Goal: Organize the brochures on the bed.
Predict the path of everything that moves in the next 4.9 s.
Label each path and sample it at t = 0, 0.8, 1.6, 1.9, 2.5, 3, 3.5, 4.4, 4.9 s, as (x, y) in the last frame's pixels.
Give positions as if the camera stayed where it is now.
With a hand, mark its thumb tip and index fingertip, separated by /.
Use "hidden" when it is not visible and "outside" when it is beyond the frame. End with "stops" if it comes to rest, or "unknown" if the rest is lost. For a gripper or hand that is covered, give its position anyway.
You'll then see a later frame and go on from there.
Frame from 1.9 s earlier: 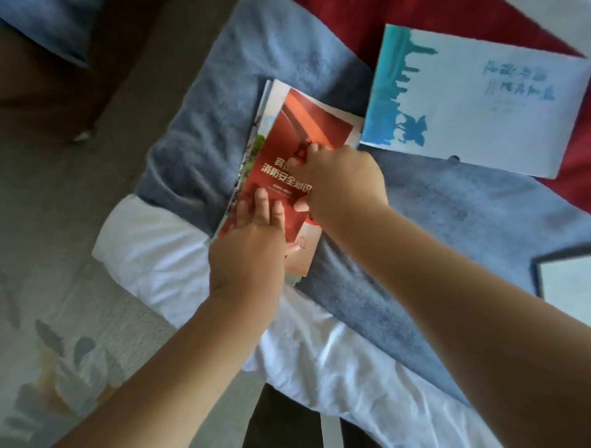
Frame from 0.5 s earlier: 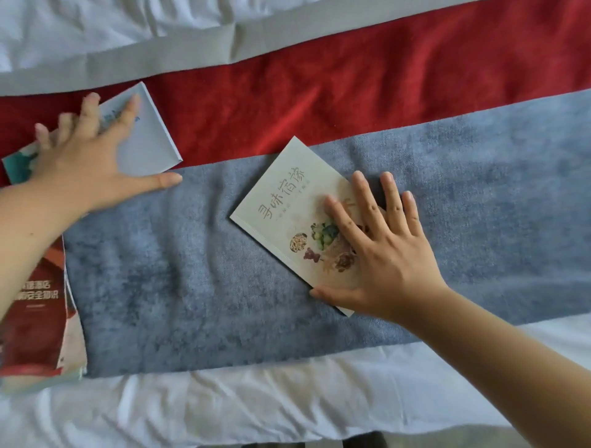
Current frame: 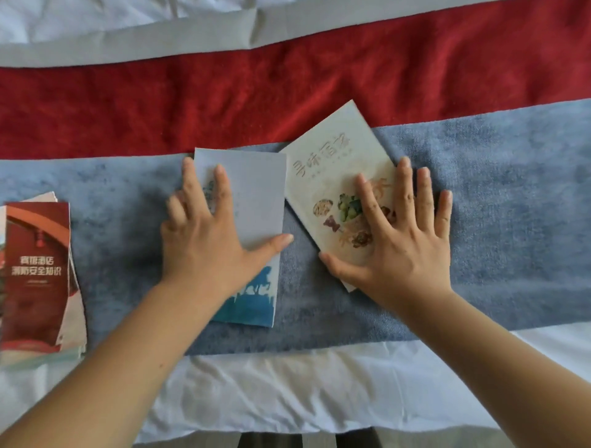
white and teal booklet: (236, 236) (267, 252) (258, 256) (257, 258) (252, 252) (247, 253) (238, 252) (235, 242) (237, 243)
cream booklet with food illustration: (349, 194) (357, 199) (362, 210) (366, 219) (368, 265) (349, 264) (338, 250) (338, 248) (335, 239)
left hand: (291, 234)/(216, 168) (312, 266)/(269, 214) (308, 296)/(278, 245) (295, 295)/(272, 249) (293, 302)/(259, 250) (312, 315)/(280, 265) (308, 306)/(224, 252) (292, 294)/(236, 237) (290, 293)/(239, 239)
right hand: (323, 254)/(366, 172) (376, 224)/(398, 165) (366, 261)/(392, 201) (400, 248)/(410, 200) (367, 318)/(424, 257) (359, 303)/(398, 250) (359, 298)/(396, 227) (368, 296)/(432, 240) (366, 288)/(396, 234)

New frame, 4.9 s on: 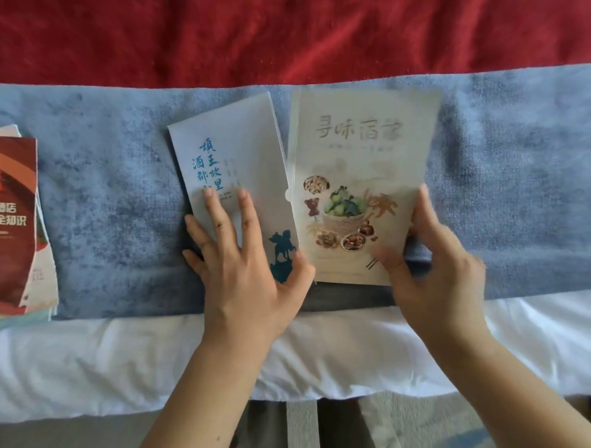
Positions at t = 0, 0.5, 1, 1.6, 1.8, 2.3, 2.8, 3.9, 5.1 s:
white and teal booklet: (240, 196) (243, 199) (266, 192) (259, 188) (259, 188) (15, 191) outside (35, 206) (49, 235)
cream booklet with food illustration: (356, 189) (336, 192) (326, 144) (313, 142) (311, 143) (76, 152) (24, 183) (62, 159) (58, 149)
stack of leaflets with red cover: (20, 224) (20, 224) (20, 224) (20, 224) (20, 224) (20, 224) (20, 224) hidden (121, 140)
left hand: (300, 250)/(242, 191) (313, 261)/(249, 202) (304, 221)/(245, 161) (264, 215)/(229, 168) (263, 218)/(230, 174) outside outside (51, 273)/(19, 225) (28, 277)/(16, 222)
right hand: (377, 251)/(416, 191) (369, 235)/(402, 178) (305, 174)/(343, 119) (312, 185)/(331, 137) (309, 187)/(331, 138) (70, 208)/(114, 196) (24, 223)/(64, 195) (66, 242)/(55, 203) (75, 241)/(71, 170)

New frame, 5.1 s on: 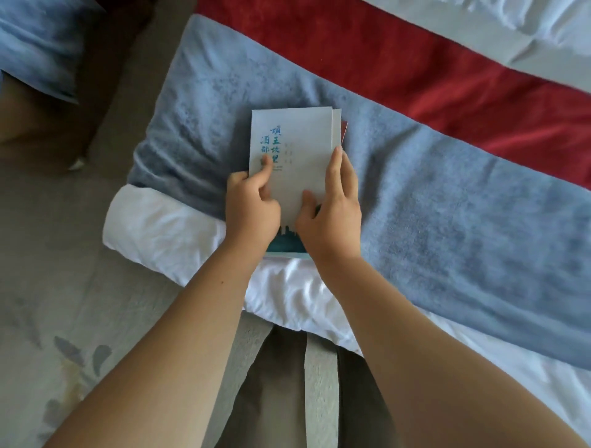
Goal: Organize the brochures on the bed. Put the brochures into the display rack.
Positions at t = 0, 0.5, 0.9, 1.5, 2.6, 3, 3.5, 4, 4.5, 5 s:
white and teal booklet: (292, 180) outside hidden hidden hidden hidden hidden hidden hidden hidden
cream booklet with food illustration: (337, 131) outside hidden hidden hidden hidden hidden hidden hidden hidden
stack of leaflets with red cover: (344, 131) (382, 154) hidden hidden hidden hidden hidden hidden hidden hidden
left hand: (260, 200)/(266, 159) outside unknown
right hand: (312, 193)/(337, 147) outside unknown

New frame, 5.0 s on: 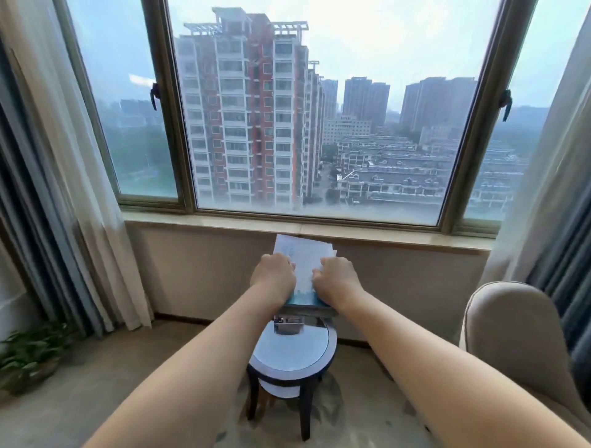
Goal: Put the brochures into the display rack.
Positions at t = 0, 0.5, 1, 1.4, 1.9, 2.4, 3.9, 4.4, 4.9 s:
white and teal booklet: (304, 269) (292, 251) (286, 303) (288, 349) (288, 378) (288, 385) (296, 298) (293, 305) (293, 318)
cream booklet with food illustration: hidden hidden hidden hidden (307, 351) (307, 356) (314, 282) (313, 287) (311, 292)
stack of leaflets with red cover: (307, 311) (284, 262) (283, 293) (280, 325) (282, 354) (302, 330) (286, 329) stops
left hand: (290, 262)/(289, 270) (276, 229)/(275, 228) (280, 276)/(274, 266) (280, 313)/(278, 298) (280, 344)/(282, 324) (279, 352)/(281, 330) (284, 262)/(284, 261) (283, 267)/(284, 266) (282, 284)/(286, 275)
right hand: (318, 269)/(321, 274) (290, 237)/(295, 238) (287, 276)/(295, 265) (287, 312)/(302, 291) (291, 343)/(297, 329) (288, 346)/(296, 332) (302, 269)/(297, 256) (299, 274)/(297, 267) (298, 287)/(296, 276)

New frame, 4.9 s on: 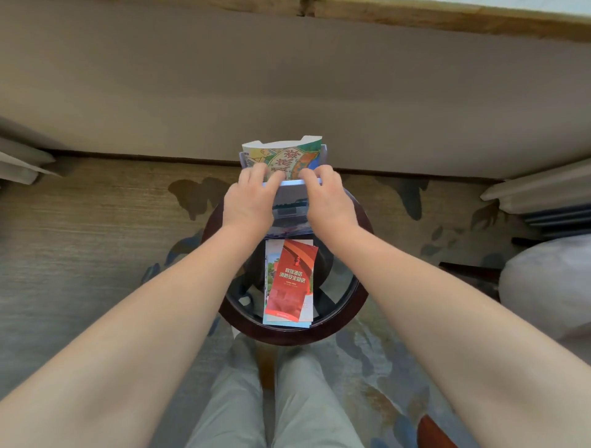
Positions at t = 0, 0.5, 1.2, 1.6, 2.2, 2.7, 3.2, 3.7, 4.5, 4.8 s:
white and teal booklet: (291, 197) (288, 174) stops
stack of leaflets with red cover: (290, 282) (291, 281) (298, 281) (296, 277) (290, 278) (285, 226) (286, 206) (289, 185) (284, 210) (284, 207)
left hand: (269, 206)/(275, 174) (278, 286)/(269, 253) (289, 276)/(276, 268) (290, 274)/(273, 253) (276, 260)/(286, 249) (270, 222)/(275, 202) (270, 191)/(274, 178) (262, 167)/(274, 157) (274, 217)/(274, 191) (260, 228)/(251, 184)
right hand: (312, 207)/(305, 174) (309, 278)/(326, 245) (311, 286)/(328, 270) (310, 281)/(318, 269) (306, 267)/(299, 247) (298, 220)/(294, 206) (292, 193)/(292, 178) (311, 162)/(298, 155) (292, 217)/(287, 192) (310, 225)/(306, 178)

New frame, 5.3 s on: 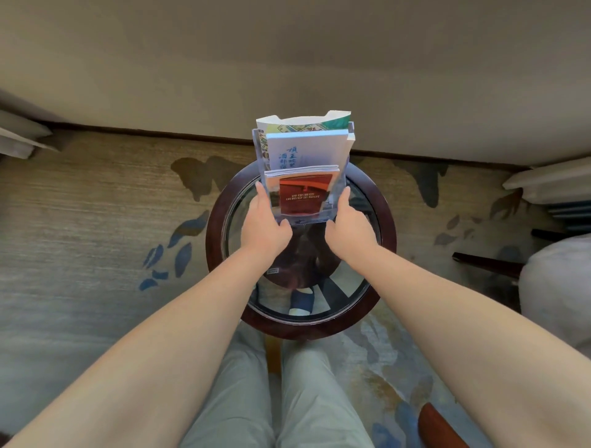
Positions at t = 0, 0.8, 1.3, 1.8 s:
clear acrylic display rack: (304, 183) (321, 163) (309, 160) (310, 160)
left hand: (287, 216)/(256, 176) (293, 204)/(276, 149) (282, 200)/(266, 143) (289, 205)/(271, 144)
right hand: (333, 222)/(352, 182) (335, 201)/(356, 159) (335, 201)/(346, 155) (331, 208)/(347, 156)

